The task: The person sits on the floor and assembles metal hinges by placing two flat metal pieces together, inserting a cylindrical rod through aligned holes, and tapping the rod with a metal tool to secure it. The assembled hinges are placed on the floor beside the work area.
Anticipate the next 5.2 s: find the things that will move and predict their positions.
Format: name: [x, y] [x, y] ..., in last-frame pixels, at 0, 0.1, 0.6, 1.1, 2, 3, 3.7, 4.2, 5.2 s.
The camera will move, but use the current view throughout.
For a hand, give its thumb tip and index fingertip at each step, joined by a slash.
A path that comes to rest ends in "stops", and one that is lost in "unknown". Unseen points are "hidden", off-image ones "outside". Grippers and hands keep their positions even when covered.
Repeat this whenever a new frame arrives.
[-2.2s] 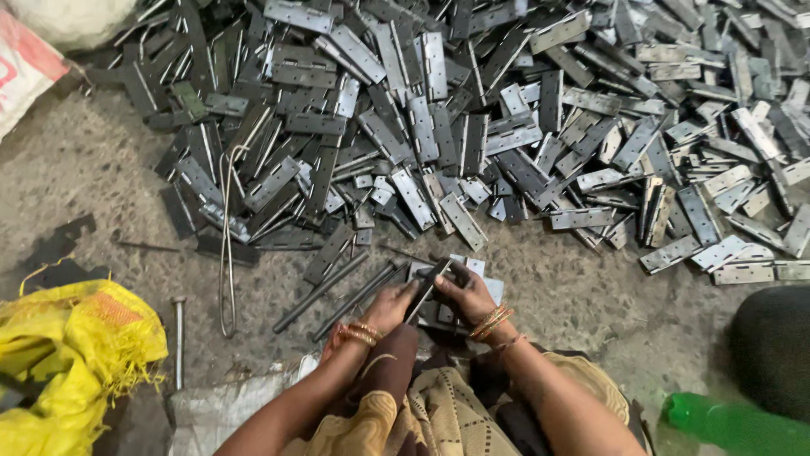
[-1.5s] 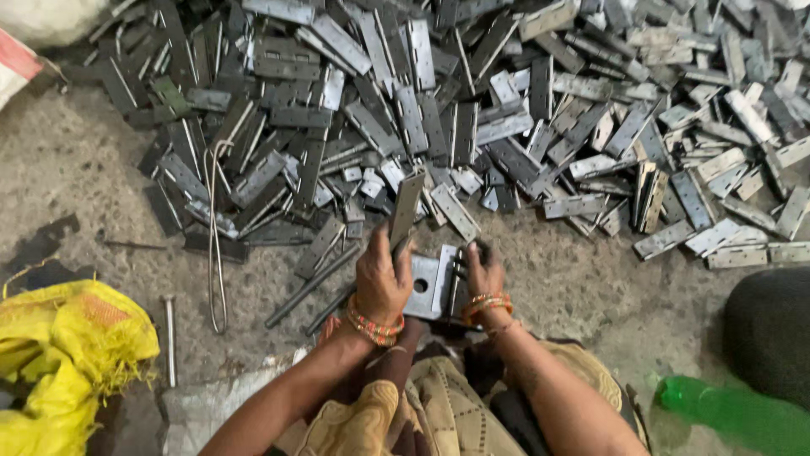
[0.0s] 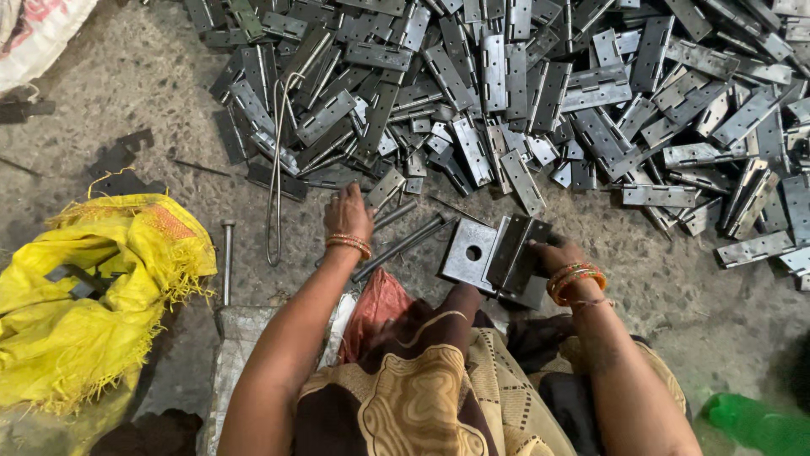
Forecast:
stack of steel hinges: [519, 256] [519, 257] [516, 258] [509, 255] [512, 254] [520, 254] [520, 254] [520, 254] [548, 245]
grey steel hinge: [383, 190] [383, 190] [397, 186] [491, 139] [478, 224] [499, 241] [501, 253] [485, 227] hidden
left hand: [370, 211]/[355, 190] [367, 206]/[360, 183] [388, 205]/[376, 196] [472, 174]/[456, 154] [460, 248]/[448, 231] [467, 263]/[459, 247] [468, 250]/[479, 256] [475, 244]/[466, 248] [519, 276]/[524, 259]
right hand: [533, 243]/[539, 240] [532, 245]/[542, 240] [527, 250]/[547, 237] [529, 245]/[540, 235] [532, 234]/[544, 222] [492, 249]/[491, 242] [505, 254]/[503, 245] [560, 231]/[565, 229] [528, 246]/[556, 255]

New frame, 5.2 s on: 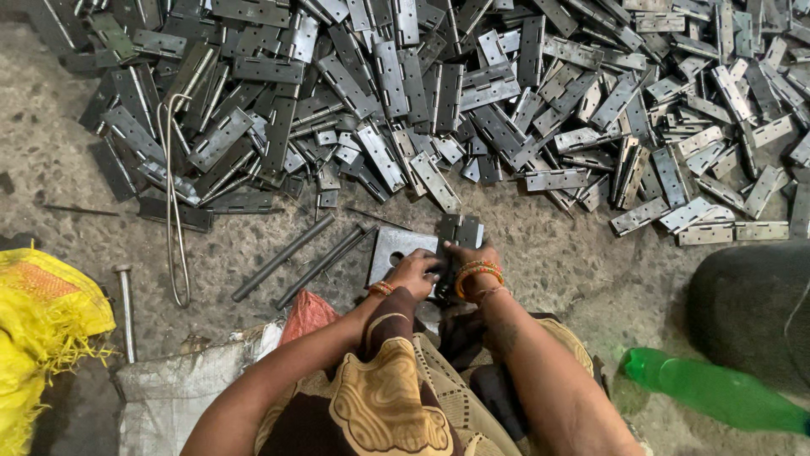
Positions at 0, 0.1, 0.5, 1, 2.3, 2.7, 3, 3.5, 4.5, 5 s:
stack of steel hinges: [458, 243] [459, 243] [432, 239] [429, 251] [426, 251] [428, 253] [428, 254] [421, 258] stops
thick steel rod: [283, 257] [283, 257] [283, 257] [283, 257] [287, 245] [288, 250] [273, 268] [275, 259] [343, 149] [394, 244]
left hand: [441, 276]/[445, 259] [439, 275]/[438, 251] [428, 266]/[422, 239] [407, 254]/[408, 232] [253, 275]/[250, 260] [267, 280]/[259, 270] [257, 301]/[245, 293] [258, 281]/[252, 285] [325, 226]/[336, 230] [374, 282]/[362, 275]
right hand: [446, 245]/[474, 249] [446, 244]/[471, 245] [427, 250]/[450, 228] [419, 263]/[441, 235] [414, 254]/[419, 239] [410, 251]/[419, 232] [402, 248]/[411, 226] [395, 252]/[401, 231] [398, 253]/[404, 234] [396, 258]/[398, 241]

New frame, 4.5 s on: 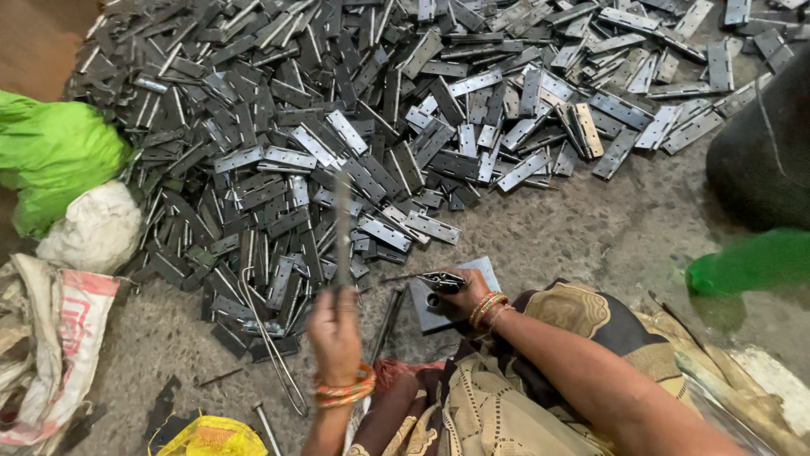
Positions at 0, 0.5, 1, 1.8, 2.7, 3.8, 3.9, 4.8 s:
thick steel rod: [343, 241] [428, 286] [127, 367] [149, 286] [133, 417] [435, 283] [431, 283] [409, 276]
left hand: [350, 292]/[360, 292] [423, 321]/[414, 321] [225, 359]/[231, 332] [253, 333]/[272, 312] [196, 407]/[226, 358] [430, 324]/[420, 328] [424, 319]/[415, 326] [407, 308]/[401, 320]

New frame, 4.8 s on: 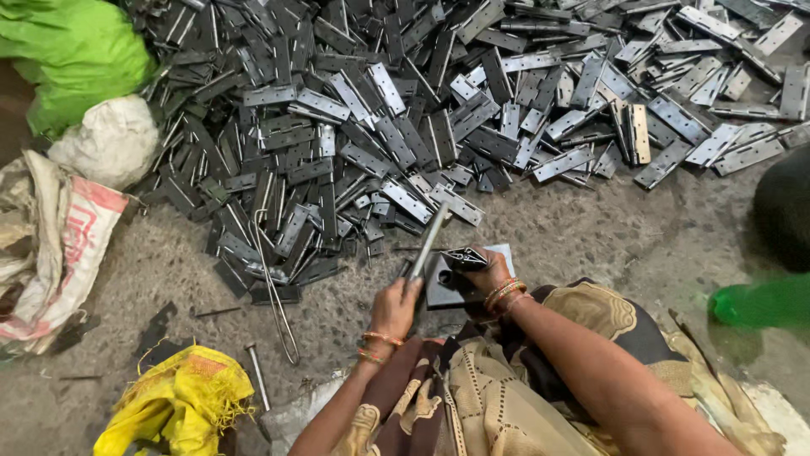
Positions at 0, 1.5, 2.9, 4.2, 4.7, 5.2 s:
thick steel rod: [427, 247] [455, 267] [414, 263] [415, 229] [460, 272] [453, 251]
left hand: [419, 279]/[410, 290] [443, 301]/[429, 304] [414, 297]/[410, 287] [414, 281]/[412, 273] [441, 304]/[438, 301] [436, 283]/[424, 274]

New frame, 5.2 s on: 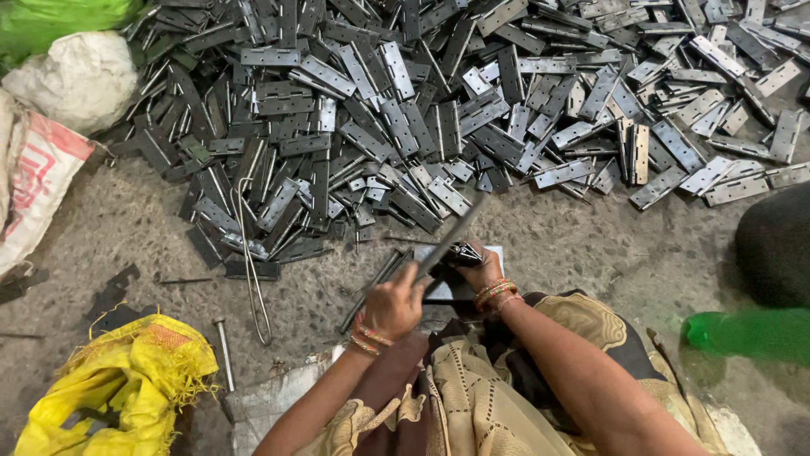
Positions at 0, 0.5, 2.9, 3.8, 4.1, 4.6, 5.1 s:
stack of steel hinges: [464, 256] [467, 242] outside hidden hidden hidden hidden
thick steel rod: [445, 243] [354, 270] hidden [348, 297] stops
left hand: [424, 274]/[413, 263] [356, 286]/[348, 287] [424, 310]/[422, 303] [347, 346]/[344, 339] [344, 312]/[341, 303] [396, 219]/[412, 199] [395, 226]/[405, 210]
right hand: [448, 263]/[451, 246] [455, 252]/[457, 237] outside [519, 201]/[521, 192] [508, 230]/[510, 223] [489, 244]/[493, 236] [474, 255]/[478, 245]

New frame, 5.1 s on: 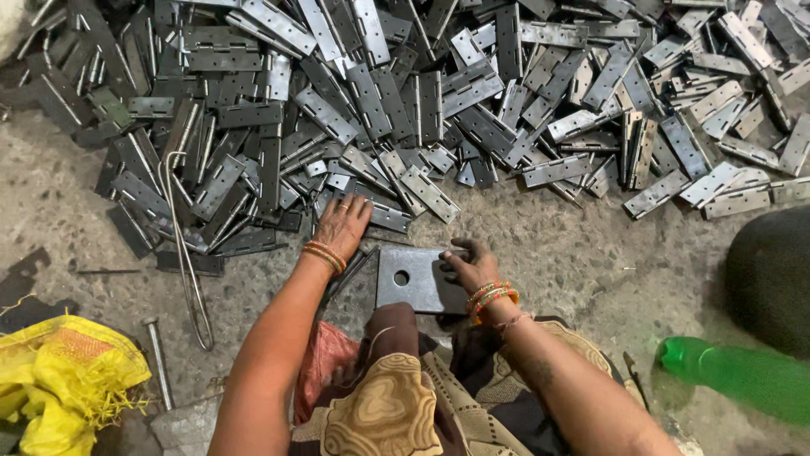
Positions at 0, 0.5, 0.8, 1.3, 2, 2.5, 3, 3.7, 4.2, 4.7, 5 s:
shiny steel hinge: [377, 213] [372, 210] [357, 188] [402, 259] [422, 261] [416, 266] [420, 266] [509, 235] stops
pale steel hinge: [430, 194] [430, 194] [430, 194] [430, 194] [430, 194] [430, 194] [430, 194] [430, 194] [426, 185] [422, 200] [418, 246]
left hand: [359, 220]/[371, 201] [365, 222]/[360, 216] [365, 201]/[364, 200] [390, 284]/[380, 269] [390, 322]/[409, 278] [391, 276]/[390, 272] [388, 294]/[391, 283] [362, 308]/[360, 304] [344, 325]/[347, 326] [347, 302]/[351, 296] [422, 299]/[398, 263]
right hand: [447, 254]/[453, 241] [445, 255]/[450, 243] [442, 255]/[448, 243] [429, 272]/[435, 262] [426, 257]/[426, 246] [429, 266]/[427, 260] [440, 251]/[442, 239] [520, 201]/[526, 177] [431, 208]/[438, 170] [411, 226]/[421, 213] [402, 271]/[412, 257]

